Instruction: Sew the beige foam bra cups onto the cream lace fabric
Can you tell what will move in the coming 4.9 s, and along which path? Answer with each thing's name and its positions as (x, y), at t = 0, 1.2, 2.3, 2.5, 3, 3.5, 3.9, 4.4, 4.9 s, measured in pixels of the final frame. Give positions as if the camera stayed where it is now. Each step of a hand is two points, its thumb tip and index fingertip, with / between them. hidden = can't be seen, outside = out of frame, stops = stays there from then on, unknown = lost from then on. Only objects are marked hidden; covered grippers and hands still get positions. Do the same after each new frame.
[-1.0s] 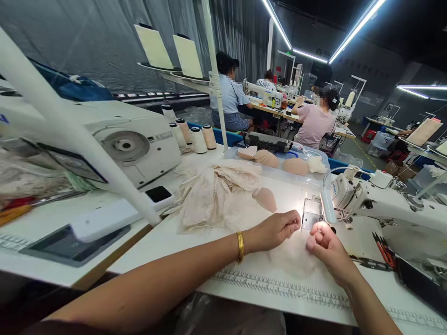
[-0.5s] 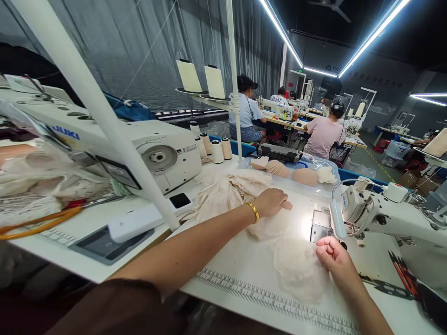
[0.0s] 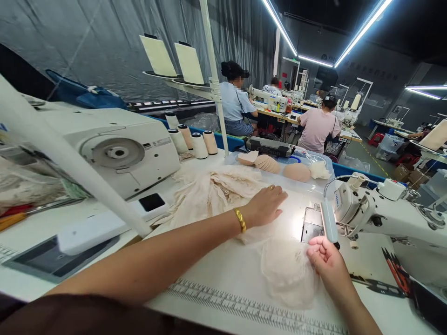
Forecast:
cream lace fabric piece with mesh lining: (288, 272) (284, 270) (291, 267) (293, 282) (296, 295) (288, 217) (293, 219) (293, 219) (289, 215)
fanned stack of beige foam cups: (297, 172) hidden (290, 203) stops
beige foam bra cup: hidden hidden hidden (294, 254) (301, 267) hidden hidden hidden hidden
right hand: (308, 247)/(309, 245) (304, 249)/(304, 251) (312, 246)/(310, 245) (322, 241)/(313, 244) (320, 267)/(316, 255) (316, 256)/(306, 259) (327, 258)/(315, 255) (327, 258)/(315, 255) (329, 251)/(320, 249)

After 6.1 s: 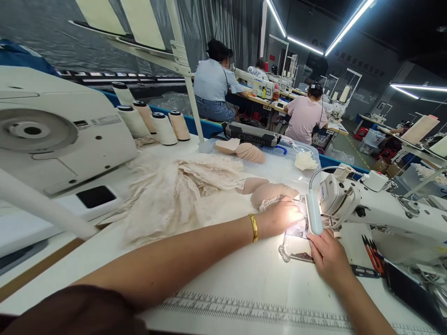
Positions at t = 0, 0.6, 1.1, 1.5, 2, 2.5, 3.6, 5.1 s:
cream lace fabric piece with mesh lining: (277, 203) (272, 268) (278, 273) (282, 264) (290, 266) (287, 252) (306, 274) (302, 258)
beige foam bra cup: hidden (278, 268) (287, 274) (293, 270) (297, 267) (291, 256) (305, 261) (301, 245)
left hand: (296, 220)/(293, 225) (274, 256)/(279, 247) (280, 259)/(290, 247) (286, 259)/(292, 243) (295, 242)/(299, 245) (290, 231)/(294, 230) (289, 260)/(289, 268) (285, 237)/(289, 242)
right hand: (314, 243)/(306, 241) (288, 290)/(290, 267) (298, 278)/(309, 244) (303, 271)/(310, 242) (304, 269)/(316, 243) (295, 285)/(307, 246) (320, 246)/(305, 241) (326, 244)/(313, 241)

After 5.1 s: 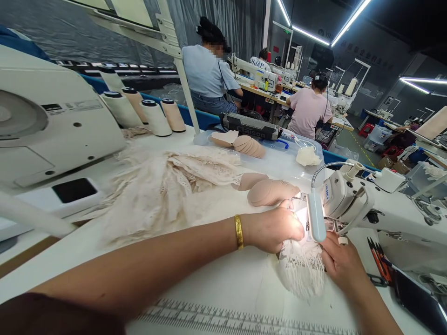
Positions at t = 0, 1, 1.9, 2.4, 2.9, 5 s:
cream lace fabric piece with mesh lining: (302, 262) (297, 240) (302, 241) (302, 236) (306, 241) (296, 206)
beige foam bra cup: (302, 248) (298, 233) (303, 243) (303, 238) (308, 243) (298, 204)
left hand: (284, 239)/(288, 245) (288, 249)/(289, 238) (284, 234)/(294, 246) (286, 229)/(295, 242) (289, 231)/(293, 240) unknown
right hand: (329, 248)/(315, 243) (304, 259)/(300, 249) (318, 246)/(308, 243) (318, 242)/(310, 233) (326, 239)/(321, 234) (317, 245)/(310, 238)

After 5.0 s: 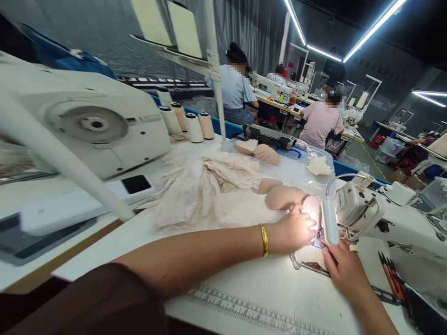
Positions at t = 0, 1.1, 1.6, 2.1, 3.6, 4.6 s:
beige foam bra cup: (269, 186) (269, 186) (272, 182) (265, 250) (275, 187) (275, 187)
fanned stack of beige foam cups: (259, 151) (259, 151) (259, 151) (259, 151) (262, 149) (255, 181)
cream lace fabric piece with mesh lining: (241, 209) (261, 281) (268, 263) (264, 273) (257, 263) (259, 264)
right hand: (328, 252)/(321, 245) (277, 251)/(277, 258) (291, 241)/(291, 250) (290, 247)/(289, 249) (285, 245)/(282, 256) (285, 247)/(284, 258)

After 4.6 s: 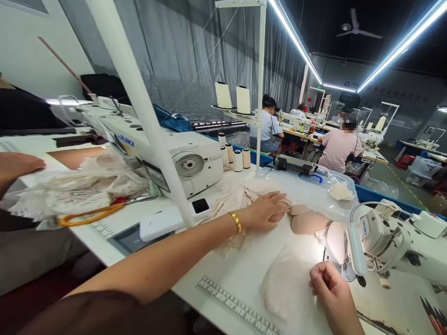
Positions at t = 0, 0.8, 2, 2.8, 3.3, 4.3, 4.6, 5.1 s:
cream lace fabric piece with mesh lining: (288, 287) (293, 289) (315, 240) (313, 245) (314, 243) (324, 235) (332, 252) (312, 296)
beige foam bra cup: hidden (295, 247) hidden hidden hidden hidden hidden (317, 302)
left hand: (277, 221)/(289, 209) (296, 231)/(295, 232) (321, 279)/(316, 286) (329, 281)/(322, 281) (333, 278)/(324, 278) (338, 264)/(335, 264) (325, 255)/(332, 259) (313, 279)/(315, 279)
right hand: (312, 270)/(311, 283) (323, 264)/(317, 275) (340, 286)/(333, 294) (355, 291)/(341, 286) (354, 288)/(341, 281) (357, 283)/(347, 280) (349, 278)/(344, 273) (330, 319)/(343, 288)

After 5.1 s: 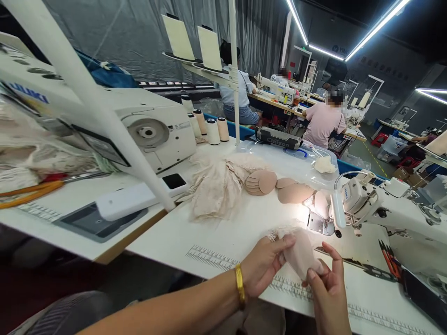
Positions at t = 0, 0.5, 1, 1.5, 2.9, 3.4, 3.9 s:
cream lace fabric piece with mesh lining: (298, 249) (301, 248) (305, 250) (311, 265) (318, 250) (318, 243) (322, 239)
beige foam bra cup: (302, 253) (308, 255) (309, 255) (315, 247) (317, 238) (318, 229) (320, 218)
left hand: (300, 237)/(300, 237) (301, 231)/(303, 232) (313, 233)/(315, 237) (307, 249)/(306, 250) (306, 227)/(307, 232) (303, 223)/(306, 232) (320, 228)/(318, 233)
right hand: (312, 263)/(322, 241) (316, 268)/(329, 246) (317, 275)/(332, 247) (334, 235)/(324, 238) (335, 241)/(323, 241) (335, 243)/(325, 246) (343, 236)/(334, 230)

